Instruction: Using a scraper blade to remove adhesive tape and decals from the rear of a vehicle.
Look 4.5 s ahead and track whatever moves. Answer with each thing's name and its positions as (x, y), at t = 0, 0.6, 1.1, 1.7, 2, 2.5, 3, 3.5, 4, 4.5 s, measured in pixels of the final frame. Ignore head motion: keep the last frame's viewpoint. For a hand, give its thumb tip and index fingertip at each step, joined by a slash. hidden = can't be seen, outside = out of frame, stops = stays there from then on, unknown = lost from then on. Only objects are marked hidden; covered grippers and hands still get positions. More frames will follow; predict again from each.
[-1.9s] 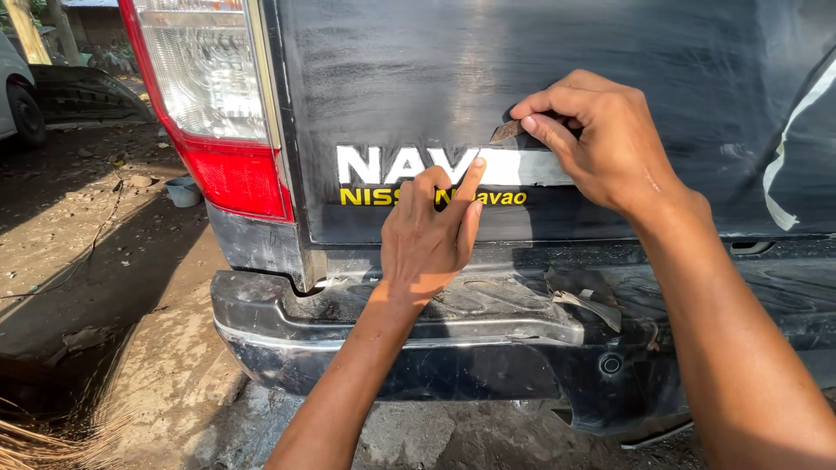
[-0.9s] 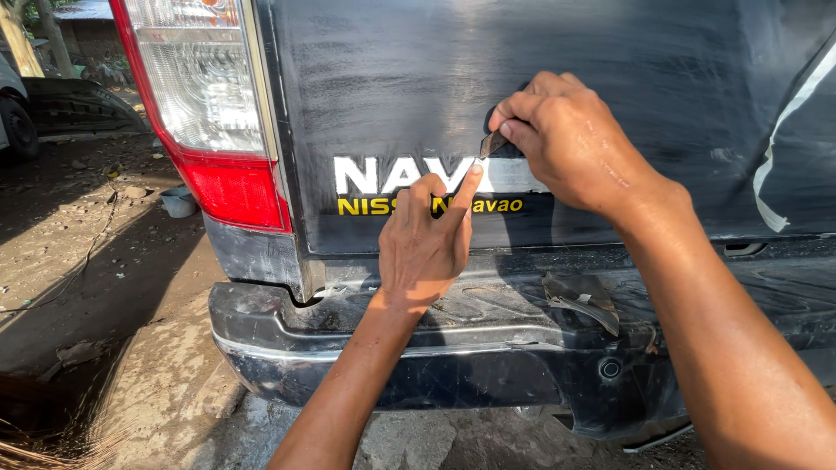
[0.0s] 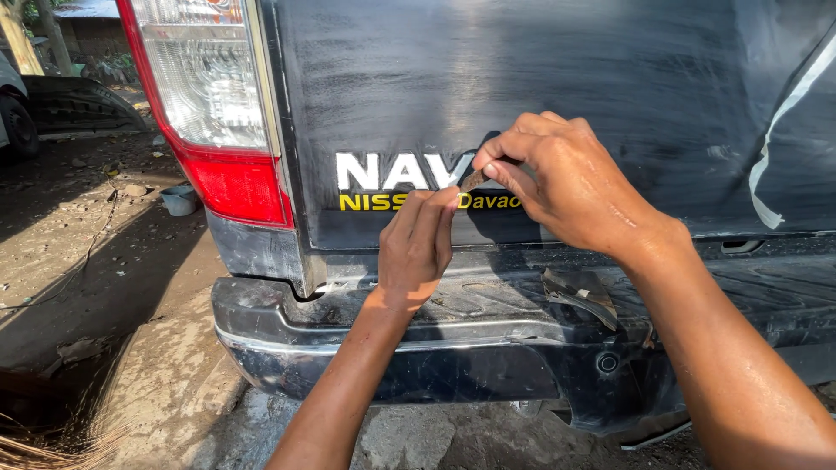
small metal scraper blade: (474, 180) (582, 173) (620, 166) (593, 171) (526, 146) (472, 143) (563, 155) (606, 161) (544, 189) (537, 186)
small white tape scrap: hidden hidden hidden hidden hidden (422, 134) (458, 149) (478, 155) (492, 167) (490, 165)
left hand: (453, 202)/(453, 190) (452, 213)/(458, 183) (445, 215)/(453, 197) (485, 172)/(490, 157) (454, 174)/(461, 151) (426, 169)/(426, 132) (458, 186)/(481, 145) (471, 200)/(517, 171) (492, 212)/(521, 178) (485, 212)/(503, 177)
right hand: (486, 172)/(485, 161) (598, 177)/(597, 171) (625, 179)/(630, 179) (597, 184)/(605, 182) (539, 154)/(537, 133) (486, 150)/(477, 140) (561, 166)/(572, 146) (594, 172)/(621, 162) (553, 209)/(559, 191) (539, 206)/(546, 194)

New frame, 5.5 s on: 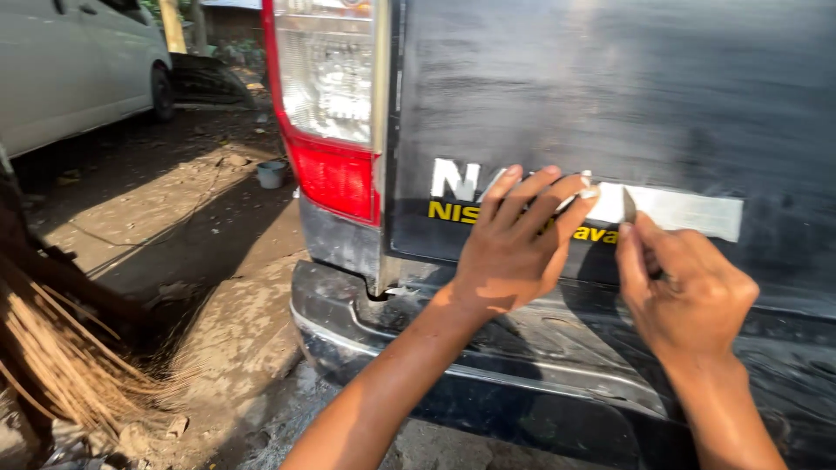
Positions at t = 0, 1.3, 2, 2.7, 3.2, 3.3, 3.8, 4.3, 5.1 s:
small metal scraper blade: (628, 206) (624, 204) (623, 220) (696, 221) (684, 222) (682, 220) (648, 210) (641, 208) (651, 207)
left hand: (565, 229)/(589, 189) (566, 234)/(589, 197) (559, 236)/(583, 200) (593, 238)/(635, 206) (605, 256)/(644, 217) (596, 254)/(639, 218) (591, 244)/(621, 202) (586, 246)/(612, 201) (581, 245)/(607, 203)
right hand: (624, 231)/(634, 221) (620, 228)/(630, 218) (624, 242)/(631, 231) (684, 245)/(702, 238) (677, 240)/(691, 227) (677, 240)/(691, 226) (653, 231)/(660, 216) (639, 233)/(648, 236) (666, 229)/(664, 204)

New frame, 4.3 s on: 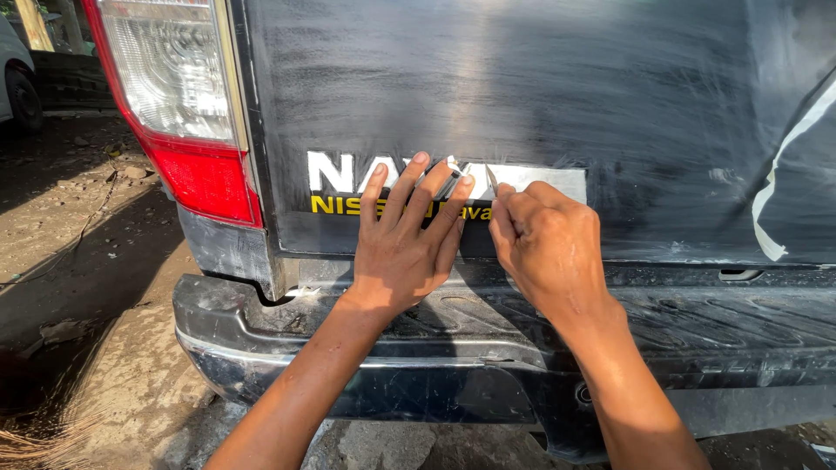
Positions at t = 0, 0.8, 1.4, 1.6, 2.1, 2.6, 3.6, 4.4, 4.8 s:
small metal scraper blade: (492, 181) (500, 180) (490, 189) (494, 200) (516, 206) (508, 200) (494, 200) (494, 200) (495, 210)
left hand: (456, 221)/(468, 178) (451, 221)/(464, 179) (451, 222)/(462, 181) (451, 221)/(462, 182) (466, 222)/(487, 185) (460, 234)/(489, 193) (456, 240)/(473, 199) stops
right hand: (493, 204)/(501, 206) (514, 198)/(511, 176) (499, 216)/(500, 195) (505, 223)/(503, 202) (521, 220)/(528, 205) (513, 216)/(518, 209) (495, 217)/(501, 212) (493, 218)/(503, 215) (496, 225)/(499, 214)

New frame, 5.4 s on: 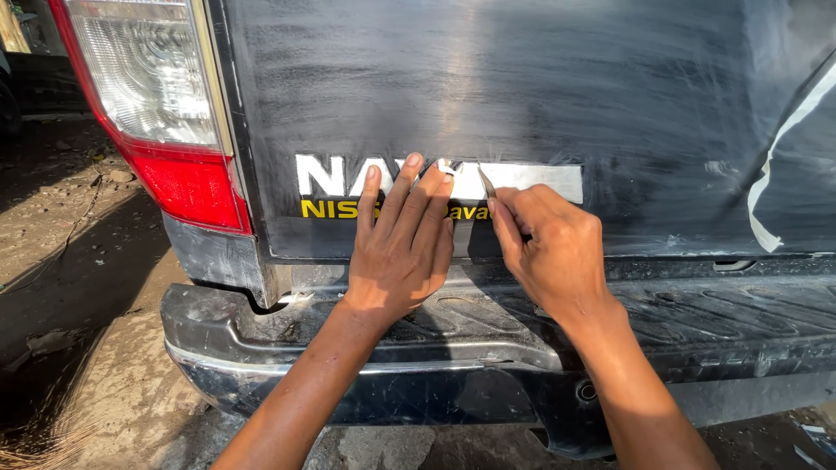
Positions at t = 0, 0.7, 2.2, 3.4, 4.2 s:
small metal scraper blade: (487, 184) (510, 224) (482, 217) (436, 211) (426, 208)
left hand: (446, 222)/(443, 182) (445, 219)/(449, 181) (456, 203)/(439, 173) (382, 215)/(397, 184) (389, 224)/(412, 197)
right hand: (493, 202)/(499, 194) (507, 241)/(509, 230) (482, 233)/(491, 232) (445, 225)/(445, 213) (436, 222)/(433, 205)

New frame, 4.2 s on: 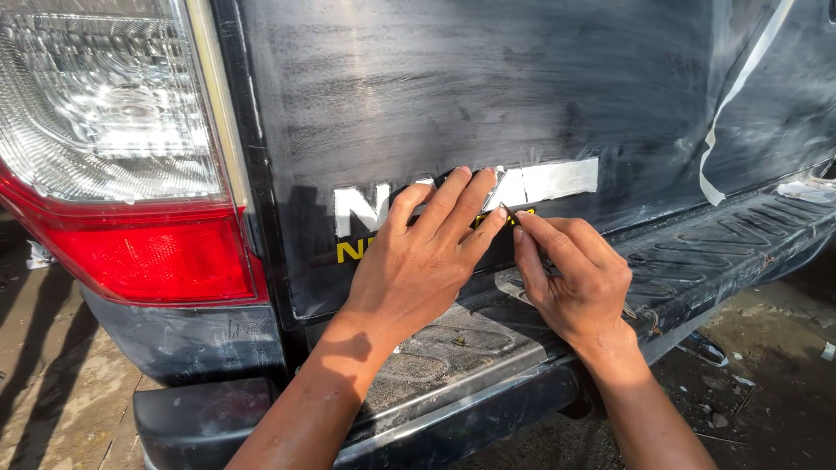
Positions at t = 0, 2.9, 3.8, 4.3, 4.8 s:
small metal scraper blade: (509, 217) (770, 323) hidden hidden (718, 253)
small white tape scrap: (498, 174) (482, 350) (388, 362) stops
left hand: (462, 242)/(492, 207) (556, 410)/(549, 372) unknown
right hand: (519, 231)/(526, 213) (785, 347)/(785, 345) (650, 259)/(628, 262) (648, 261)/(624, 271) (717, 279)/(715, 286)

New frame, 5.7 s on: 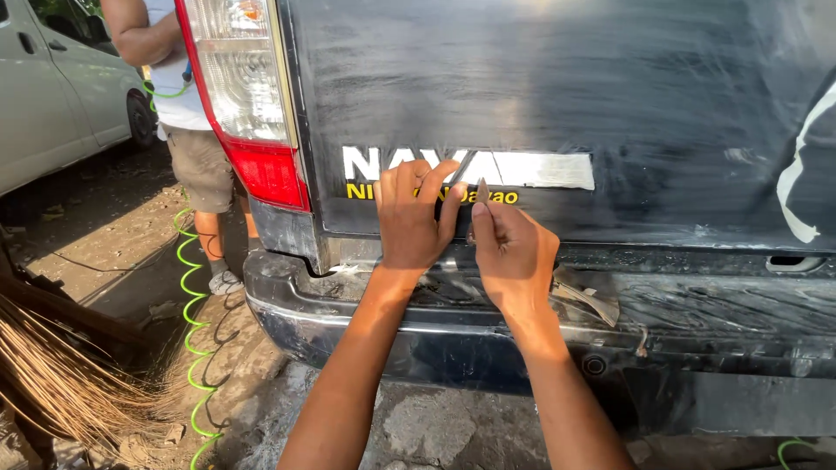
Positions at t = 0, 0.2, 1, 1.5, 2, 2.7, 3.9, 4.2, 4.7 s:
small metal scraper blade: (482, 192) (471, 194) (463, 192) (466, 192) (467, 192) (465, 190) (470, 187) (483, 200) (567, 232)
left hand: (462, 187)/(453, 163) (460, 187)/(451, 163) (457, 189)/(445, 164) (460, 187)/(448, 163) (457, 188)/(448, 163) (460, 187)/(448, 163) (459, 185)/(453, 161) (464, 184)/(459, 160) (494, 208)/(494, 199)
right hand: (479, 205)/(481, 208) (469, 207)/(471, 210) (454, 200)/(456, 207) (455, 198)/(453, 206) (460, 202)/(458, 206) (457, 200)/(457, 209) (465, 197)/(466, 209) (478, 212)/(482, 235) (569, 244)/(565, 249)

